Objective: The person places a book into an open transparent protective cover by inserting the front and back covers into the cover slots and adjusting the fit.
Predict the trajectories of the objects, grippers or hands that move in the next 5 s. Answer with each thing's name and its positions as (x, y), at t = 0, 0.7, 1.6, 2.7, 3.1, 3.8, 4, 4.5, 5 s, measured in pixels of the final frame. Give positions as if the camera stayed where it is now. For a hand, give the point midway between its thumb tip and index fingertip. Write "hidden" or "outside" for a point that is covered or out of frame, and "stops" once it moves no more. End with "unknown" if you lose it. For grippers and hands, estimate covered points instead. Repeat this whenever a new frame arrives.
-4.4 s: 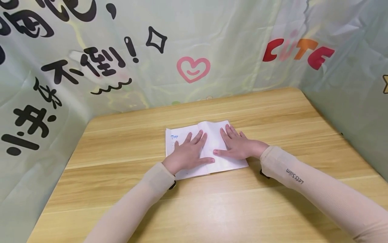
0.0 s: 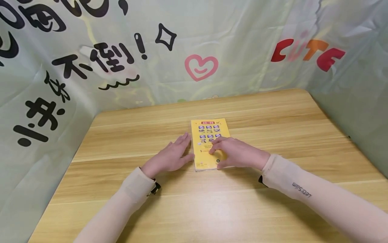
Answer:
right hand: (218, 162) (218, 158) (238, 165) (233, 163) (232, 163) (231, 163) (230, 165) (229, 166) (230, 162)

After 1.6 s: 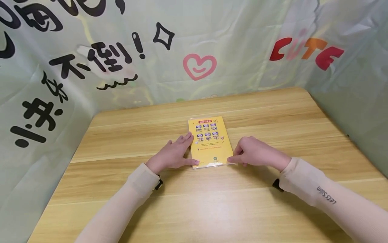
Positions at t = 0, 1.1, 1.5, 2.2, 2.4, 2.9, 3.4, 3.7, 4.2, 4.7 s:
yellow book in transparent cover: (210, 142) (208, 141) (208, 141) (206, 143) (205, 143) (203, 144) (204, 142) (208, 136) (221, 133) (226, 127)
right hand: (237, 164) (232, 163) (231, 163) (230, 163) (229, 164) (228, 165) (228, 162) (232, 137) (246, 103) (256, 89)

